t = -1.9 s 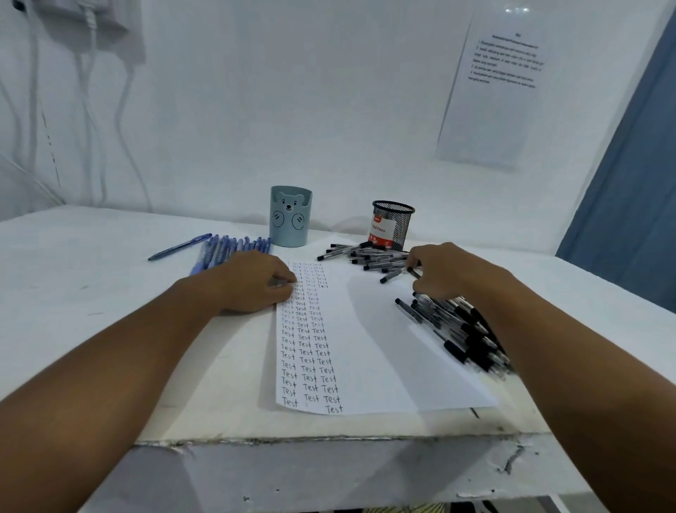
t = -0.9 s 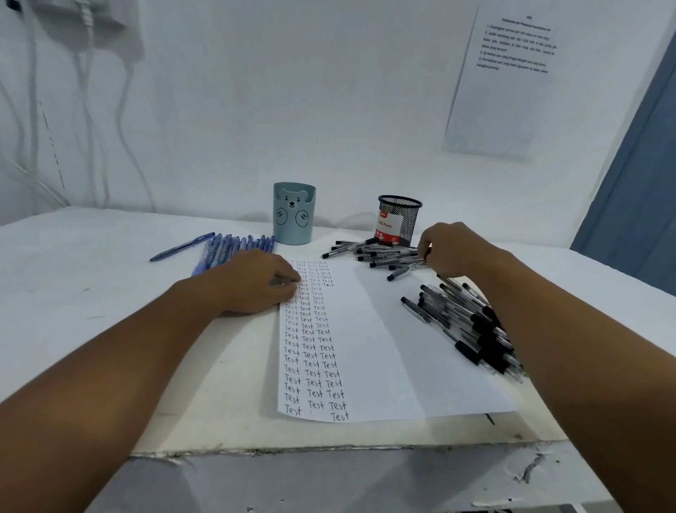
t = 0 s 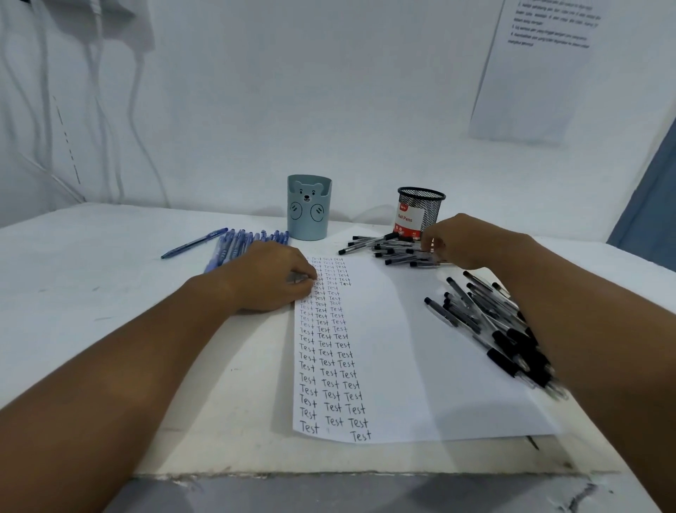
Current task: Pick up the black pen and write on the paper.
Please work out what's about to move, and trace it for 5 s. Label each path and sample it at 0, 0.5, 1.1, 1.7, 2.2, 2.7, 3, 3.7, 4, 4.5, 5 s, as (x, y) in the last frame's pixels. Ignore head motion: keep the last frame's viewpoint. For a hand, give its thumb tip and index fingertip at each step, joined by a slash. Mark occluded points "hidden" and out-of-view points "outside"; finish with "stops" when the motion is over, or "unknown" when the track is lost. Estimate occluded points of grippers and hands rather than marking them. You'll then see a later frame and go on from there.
black pen with clear barrel: (435, 251) (434, 248) (426, 203) (417, 243) (389, 237) (377, 243) stops
right hand: (434, 252)/(424, 249) (440, 244)/(429, 248) (424, 198)/(426, 193) (409, 225)/(418, 186) (389, 220)/(384, 225) (353, 255)/(367, 249) (351, 269)/(369, 251) (350, 274)/(366, 258) (349, 275)/(363, 257) (354, 274)/(371, 254) (355, 275)/(368, 256)

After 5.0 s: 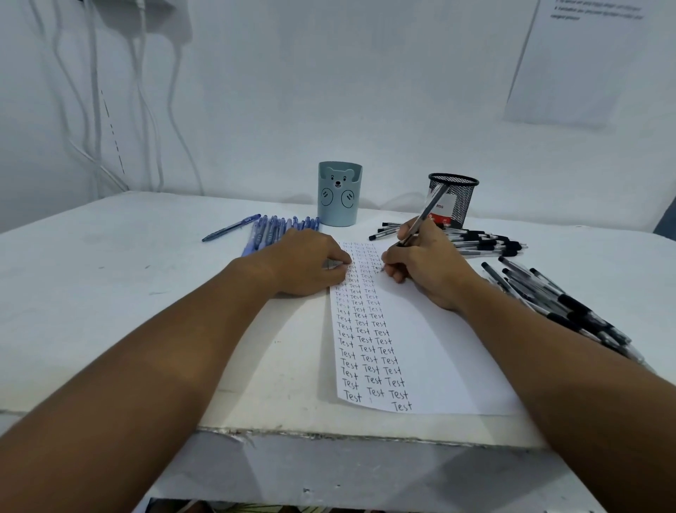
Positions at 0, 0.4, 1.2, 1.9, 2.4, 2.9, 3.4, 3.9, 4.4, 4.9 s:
black pen with clear barrel: (415, 227) (415, 229) (420, 229) (448, 218) (449, 224) (482, 200) (497, 259) (495, 262) (497, 266) hidden
right hand: (387, 259)/(400, 240) (388, 260)/(402, 239) (391, 259)/(406, 240) (448, 192)/(426, 217) (451, 195)/(441, 205) (476, 173)/(467, 183) (503, 255)/(490, 254) (511, 258)/(491, 254) (511, 259)/(493, 260) (523, 258)/(514, 268)

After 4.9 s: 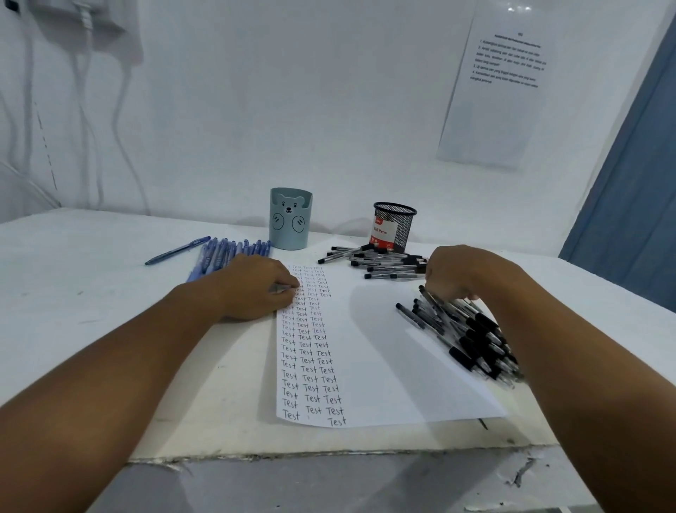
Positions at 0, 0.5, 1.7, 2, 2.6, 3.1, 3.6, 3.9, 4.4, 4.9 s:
black pen with clear barrel: hidden (411, 276) (383, 215) (376, 257) (363, 254) (359, 256) (359, 257) stops
left hand: (295, 291)/(301, 286) (295, 289)/(300, 285) (295, 282)/(285, 289) (296, 283)/(281, 291) (296, 282)/(282, 292) (296, 281)/(285, 290) (296, 284)/(304, 282) stops
right hand: (449, 281)/(442, 290) (418, 262)/(404, 265) (383, 202)/(373, 188) (382, 232)/(373, 200) (370, 225)/(365, 238) (335, 267)/(348, 260) (332, 286)/(348, 265) stops

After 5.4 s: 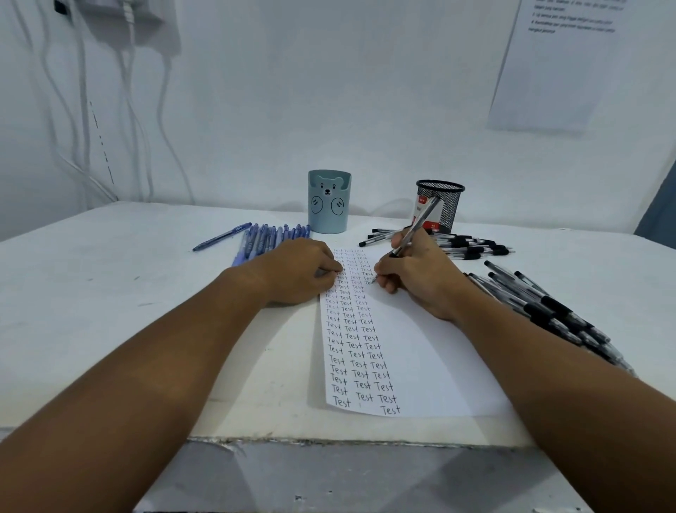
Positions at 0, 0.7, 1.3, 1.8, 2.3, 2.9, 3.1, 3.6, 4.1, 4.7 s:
black pen with clear barrel: (407, 239) (411, 238) (409, 237) (432, 225) (433, 234) (491, 229) (501, 257) (489, 265) hidden hidden
right hand: (379, 270)/(394, 249) (382, 268)/(398, 247) (382, 269)/(394, 248) (438, 195)/(418, 226) (433, 205)/(419, 214) (475, 213)/(467, 169) (479, 234)/(455, 217) (486, 263)/(465, 261) (482, 248)/(471, 250) (438, 254)/(424, 248)

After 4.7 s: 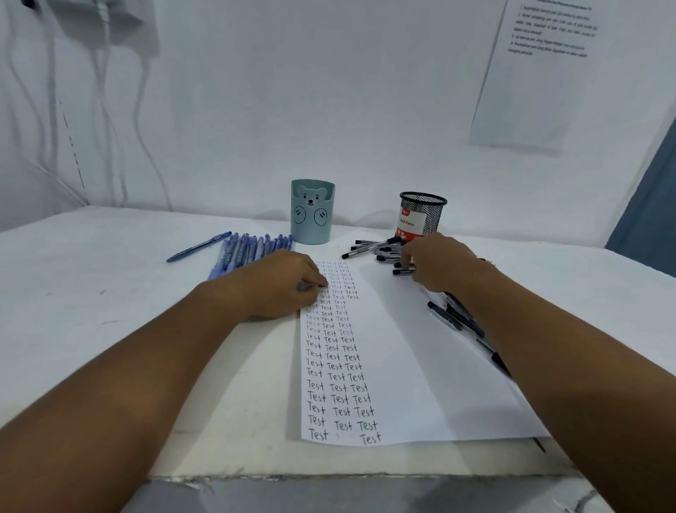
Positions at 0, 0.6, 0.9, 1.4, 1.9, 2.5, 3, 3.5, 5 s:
black pen with clear barrel: (423, 264) (426, 251) (399, 236) (426, 245) (406, 244) (388, 257) (389, 257) (388, 257) (396, 255)
right hand: (421, 268)/(408, 261) (414, 249)/(402, 229) (386, 222)/(380, 206) (414, 217)/(413, 182) (411, 218)/(401, 234) (356, 284)/(373, 264) (358, 287)/(375, 267) (359, 288)/(373, 267) (365, 286)/(380, 266)

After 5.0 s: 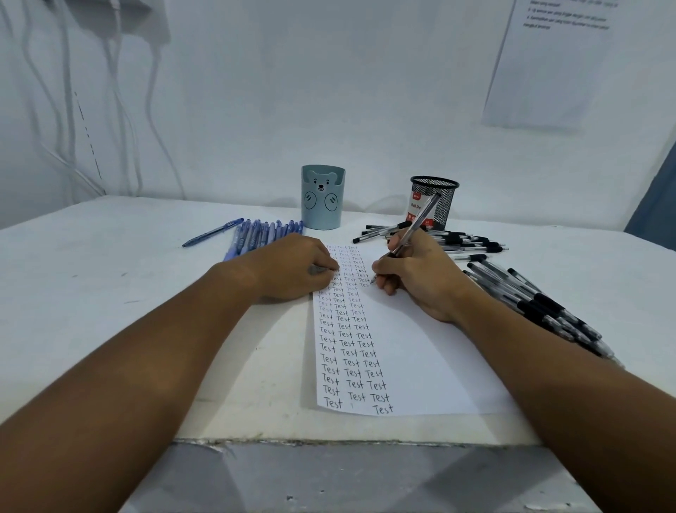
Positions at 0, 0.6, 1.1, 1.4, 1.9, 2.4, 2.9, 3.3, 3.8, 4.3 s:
black pen with clear barrel: (407, 237) (404, 239) (427, 225) (445, 223) (440, 232) (467, 216) (494, 256) (494, 279) hidden hidden
left hand: (333, 270)/(340, 264) (333, 271)/(339, 265) (332, 270)/(341, 264) (333, 270)/(340, 265) (331, 270)/(340, 265) (333, 269)/(341, 264) (332, 270)/(342, 265) (332, 269)/(341, 264) (331, 270)/(340, 265) (353, 293)/(339, 266)
right hand: (377, 268)/(391, 248) (376, 269)/(389, 250) (428, 198)/(411, 234) (440, 196)/(420, 215) (431, 201)/(423, 219) (464, 186)/(467, 158) (475, 237)/(463, 230) (484, 264)/(479, 264) (478, 244)/(469, 243) (450, 251)/(437, 241)

